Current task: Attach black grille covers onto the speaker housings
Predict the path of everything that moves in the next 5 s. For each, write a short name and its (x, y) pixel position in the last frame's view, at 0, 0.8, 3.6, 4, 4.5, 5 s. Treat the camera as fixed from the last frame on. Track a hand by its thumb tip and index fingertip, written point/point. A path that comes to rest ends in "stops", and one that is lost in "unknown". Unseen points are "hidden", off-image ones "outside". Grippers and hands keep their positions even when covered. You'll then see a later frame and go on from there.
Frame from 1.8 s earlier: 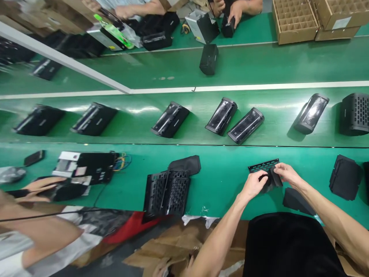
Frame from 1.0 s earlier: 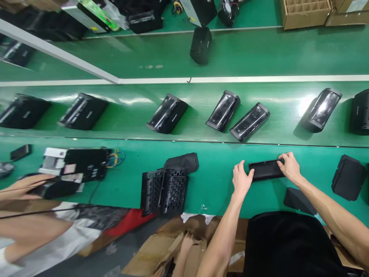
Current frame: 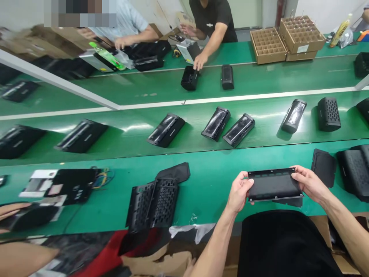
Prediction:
black perforated grille cover: (275, 185) (276, 186) (265, 169) (269, 172) (271, 185) hidden
black mesh liner sheet: (275, 186) (276, 188) (265, 169) hidden hidden hidden
black speaker housing: (294, 116) (294, 116) (333, 154) (306, 159) (297, 153) (292, 145)
left hand: (255, 179)/(249, 178) (256, 183)/(250, 180) (246, 161)/(278, 162) (257, 169)/(282, 162) (259, 170)/(282, 153) (255, 165)/(271, 148)
right hand: (291, 174)/(290, 172) (295, 172)/(294, 173) (345, 158)/(314, 148) (296, 172)/(307, 137) (276, 172)/(291, 135) (282, 185)/(301, 139)

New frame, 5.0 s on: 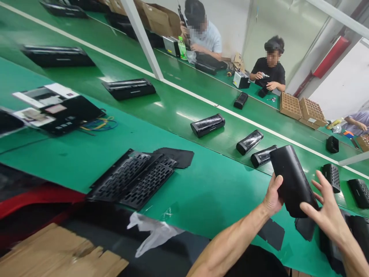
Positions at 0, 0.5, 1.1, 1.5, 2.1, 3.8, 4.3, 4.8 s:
black perforated grille cover: hidden hidden (294, 195) (295, 207) (288, 230) hidden hidden (319, 167)
black speaker housing: (293, 182) (297, 188) (293, 187) (295, 207) (288, 219) hidden hidden (317, 167)
black perforated grille cover: (149, 181) (149, 181) (149, 181) (149, 181) (149, 181) (149, 181) (147, 182) (140, 178)
black mesh liner sheet: (272, 233) (272, 233) (272, 233) (272, 233) hidden hidden hidden (264, 232)
left hand: (280, 175)/(288, 171) (279, 174)/(279, 150) (276, 179)/(279, 181) (276, 190)/(270, 199) (272, 206)/(267, 193) (178, 177)/(181, 182) (144, 178)/(134, 173) (137, 174)/(136, 169)
right hand: (295, 198)/(312, 173) (312, 208)/(327, 192) (318, 209)/(316, 188) (306, 215)/(293, 211) (298, 238)/(300, 212) unknown

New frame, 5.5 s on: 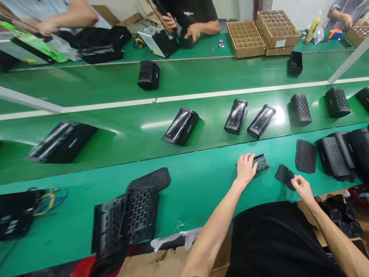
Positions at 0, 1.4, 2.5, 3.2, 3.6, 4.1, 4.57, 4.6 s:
black perforated grille cover: (257, 165) (250, 163) (256, 168) (264, 176) stops
black mesh liner sheet: (285, 177) (258, 173) (257, 169) (264, 177) stops
left hand: (258, 163)/(258, 157) (246, 172)/(247, 172) (239, 167)/(240, 172) (244, 173)/(241, 172) stops
right hand: (290, 178)/(296, 185) (272, 165)/(274, 160) (265, 157)/(269, 161) (277, 164)/(279, 166) (278, 164)/(278, 165) stops

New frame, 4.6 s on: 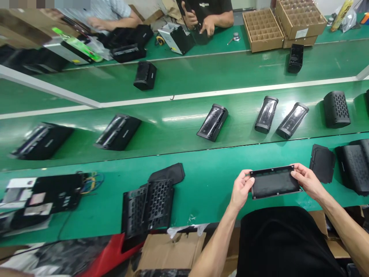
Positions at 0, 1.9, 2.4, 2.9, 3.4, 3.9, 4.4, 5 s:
black perforated grille cover: (276, 182) (268, 182) (251, 169) (263, 179) (261, 183) (266, 184) (272, 182) hidden
black mesh liner sheet: (276, 182) (268, 182) (251, 169) (263, 177) hidden hidden hidden hidden
black speaker housing: (292, 121) (292, 121) (305, 116) (296, 138) (277, 182) (272, 185) (278, 184) (273, 178)
left hand: (254, 177)/(252, 173) (260, 161)/(281, 181) (241, 158)/(266, 161) (244, 168)/(276, 169) (251, 174)/(282, 158) (256, 170)/(288, 160) (265, 174)/(291, 161) (294, 205)/(295, 155)
right hand: (291, 171)/(290, 170) (290, 138)/(292, 139) (308, 118)/(306, 120) unknown

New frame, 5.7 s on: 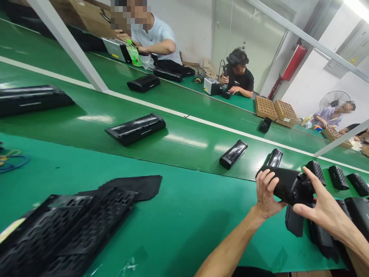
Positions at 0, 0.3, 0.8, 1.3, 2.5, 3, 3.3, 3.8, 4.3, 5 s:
black perforated grille cover: hidden hidden (285, 212) (273, 216) (269, 213) (269, 215) (268, 215) (274, 213) (269, 213) (280, 216)
black speaker housing: (285, 185) (290, 182) (288, 197) (274, 216) (269, 211) (268, 213) (267, 213) (274, 212) (269, 212) (280, 215)
left hand: (292, 201)/(279, 179) (284, 200)/(279, 175) (272, 203)/(264, 172) (260, 198)/(255, 196) (263, 206)/(252, 193) (264, 209)/(252, 192) (265, 210)/(253, 193) (264, 206)/(252, 193) (265, 208)/(253, 192) (269, 204)/(256, 193)
right hand: (291, 198)/(302, 167) (303, 198)/(313, 177) (310, 214)/(309, 190) (289, 210)/(283, 212) (282, 207)/(281, 209) (270, 206)/(267, 211) (270, 208)/(270, 212) (283, 205)/(281, 208) (274, 206)/(274, 212) outside

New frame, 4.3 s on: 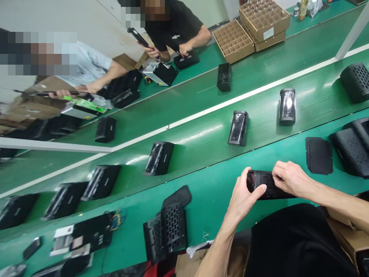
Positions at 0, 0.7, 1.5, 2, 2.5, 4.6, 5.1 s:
black perforated grille cover: (271, 185) (281, 187) (284, 193) (303, 139) (312, 99) hidden (294, 114)
black speaker housing: (270, 185) (280, 185) (284, 187) (302, 140) (310, 100) hidden (294, 116)
black speaker housing: (239, 128) (239, 128) (239, 128) (239, 128) (240, 131) (188, 197) (188, 197)
black speaker housing: (287, 107) (287, 107) (287, 107) (287, 107) (287, 107) hidden (253, 161)
left hand: (263, 186)/(250, 168) (257, 191)/(253, 169) (271, 188)/(262, 169) (249, 158)/(241, 152) (243, 139)/(228, 137) (180, 197)/(179, 197) unknown
right hand: (276, 175)/(277, 181) (337, 221)/(345, 226) (302, 193)/(302, 175) (321, 144)/(316, 143) (322, 98)/(319, 108) unknown

